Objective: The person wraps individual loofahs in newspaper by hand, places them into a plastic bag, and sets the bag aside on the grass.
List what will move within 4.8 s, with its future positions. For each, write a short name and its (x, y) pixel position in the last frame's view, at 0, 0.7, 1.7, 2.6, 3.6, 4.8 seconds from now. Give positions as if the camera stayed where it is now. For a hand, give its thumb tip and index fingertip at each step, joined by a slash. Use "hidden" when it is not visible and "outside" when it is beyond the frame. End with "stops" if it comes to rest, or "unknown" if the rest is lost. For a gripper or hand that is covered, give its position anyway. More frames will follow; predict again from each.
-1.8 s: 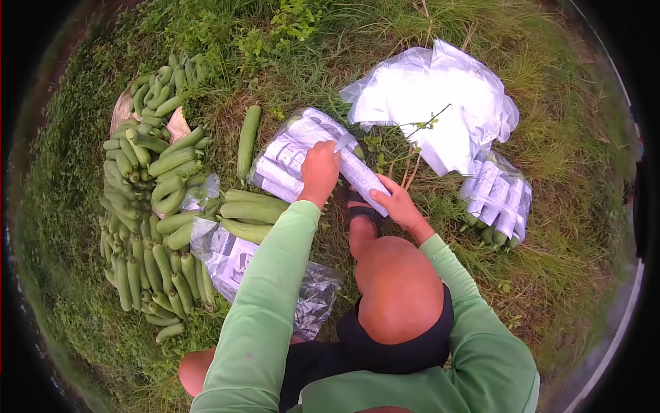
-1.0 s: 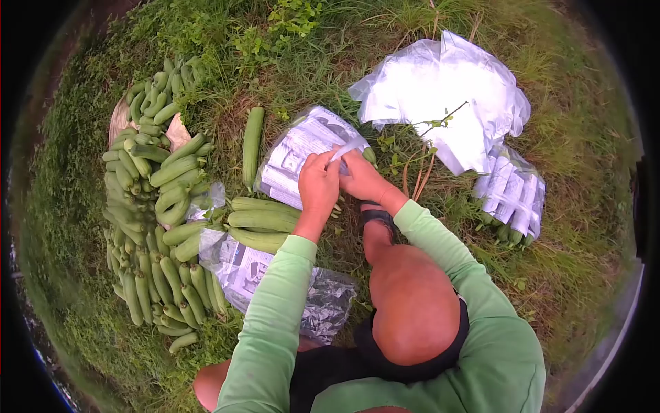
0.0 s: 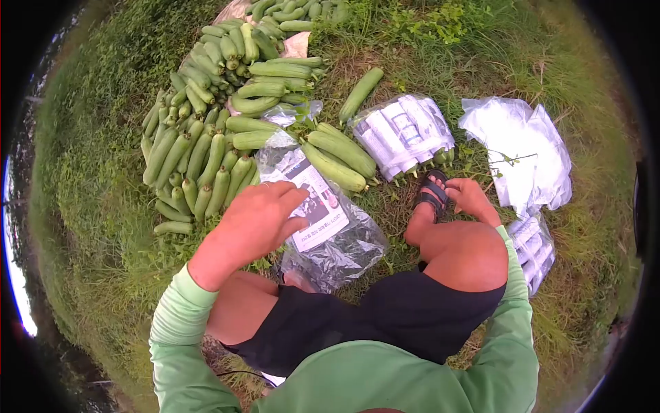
green loofah: hidden hidden hidden (236, 181) (290, 208) (302, 229)
left hand: (304, 224)/(305, 194) (243, 279)/(242, 259) (159, 233)/(154, 212) (245, 211)/(227, 179) (298, 220)/(287, 211) (316, 221)/(316, 218)
right hand: (448, 193)/(447, 190) (252, 166)/(253, 161) (179, 198)/(166, 191) (231, 160)/(249, 166) (325, 236)/(328, 235) (315, 227)/(318, 225)

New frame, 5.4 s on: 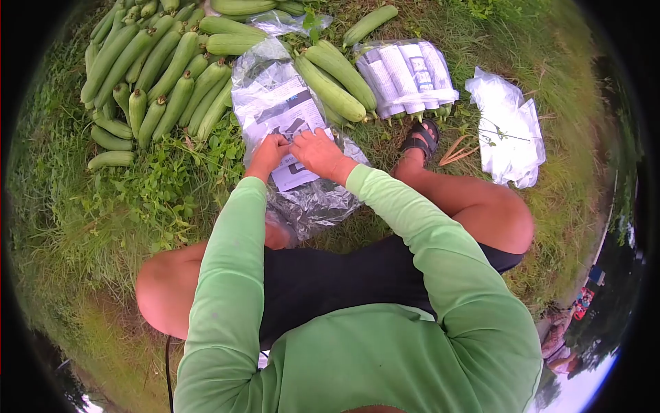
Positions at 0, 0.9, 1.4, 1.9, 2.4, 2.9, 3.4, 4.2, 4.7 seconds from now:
clear plastic bag of wrapped loofahs: (406, 77) (406, 77) (406, 77) (406, 77) (406, 77) (406, 77) (406, 65) (417, 64) (415, 71)
green loofah: (289, 148) (337, 137) (401, 74) (433, 80) (479, 57) (526, 109) (474, 143) (463, 91) hidden
newspaper sheet: (288, 134) (331, 136) (380, 53) (394, 53) (420, 22) (513, 95) (474, 141) (457, 88) hidden
left hand: (290, 148)/(284, 148) (326, 144)/(324, 110) (402, 79)/(389, 49) (453, 54)/(429, 29) (484, 18)/(458, 10) (536, 85)/(510, 68) (460, 103)/(459, 93) (473, 96)/(474, 90) (466, 110)/(465, 101)
right hand: (299, 155)/(299, 153) (319, 132)/(324, 133) (431, 101)/(415, 64) (480, 86)/(422, 74) (519, 108)/(495, 64) (542, 134)/(522, 120) (481, 159)/(468, 156) (464, 93)/(455, 94) (451, 114)/(451, 113)

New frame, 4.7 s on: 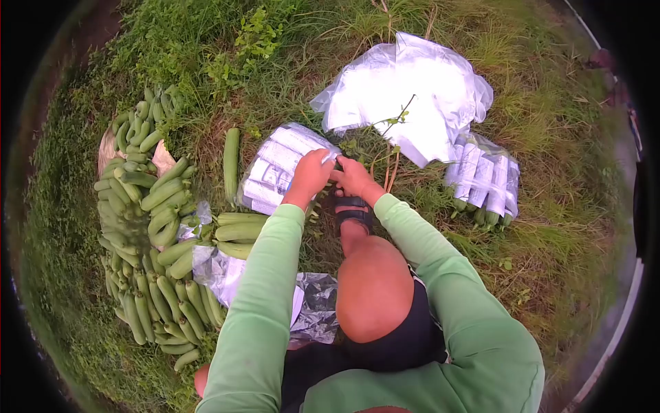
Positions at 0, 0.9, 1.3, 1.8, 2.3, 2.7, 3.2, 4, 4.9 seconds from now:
left hand: (331, 160)/(326, 151) (244, 352)/(229, 329) (232, 364)/(216, 342) (225, 371)/(207, 351) (214, 372)/(197, 354) (212, 375)/(195, 358) (207, 374)/(191, 356) (209, 361)/(198, 343) (212, 353)/(200, 335)
right hand: (330, 173)/(334, 166) (350, 237)/(344, 225) (331, 258)/(330, 240) (333, 280)/(333, 263) (293, 272)/(295, 248) (348, 231)/(349, 219) (307, 249)/(311, 245) (263, 291)/(265, 293) (208, 228)/(209, 223)

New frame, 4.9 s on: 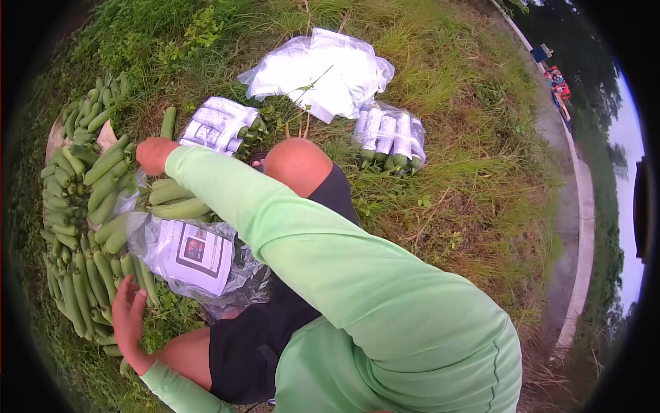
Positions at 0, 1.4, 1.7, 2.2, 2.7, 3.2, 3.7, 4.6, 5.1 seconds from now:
clear plastic bag of wrapped loofahs: (220, 127) (207, 144) (202, 143) (215, 135) (308, 102) (468, 167) (441, 212) (414, 237) (414, 237)
left hand: (142, 292)/(131, 275) (140, 287)/(129, 267) (140, 286)/(131, 267) (143, 280)/(133, 260) (148, 255)/(143, 236) (127, 263)/(123, 248) (148, 269)/(145, 254) (98, 263)/(93, 250) (81, 308)/(77, 302)
right hand: (148, 166)/(148, 164) (218, 138)/(216, 137) (214, 131)/(215, 132) (204, 88)/(195, 94) (337, 44)/(323, 44) (509, 133)/(498, 124) (462, 213)/(458, 207) (167, 123)/(161, 113) (189, 183)/(183, 176)

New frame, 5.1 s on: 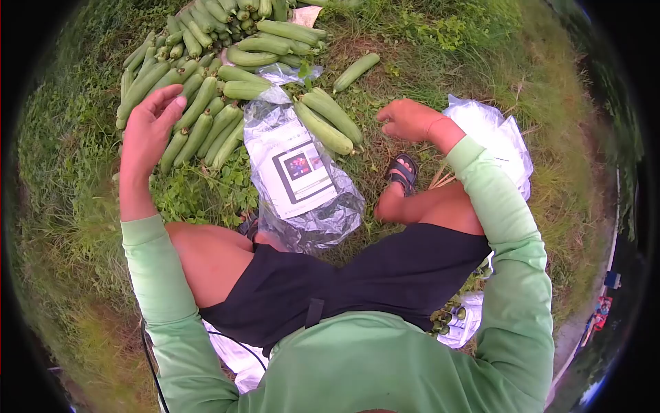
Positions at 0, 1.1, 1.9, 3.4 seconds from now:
left hand: (183, 97)/(180, 88) (161, 121)/(160, 111) (90, 176)/(86, 165) (246, 99)/(242, 88)
right hand: (387, 131)/(382, 120) (313, 209)/(313, 205) (309, 205)/(308, 199) (468, 216)/(475, 209)

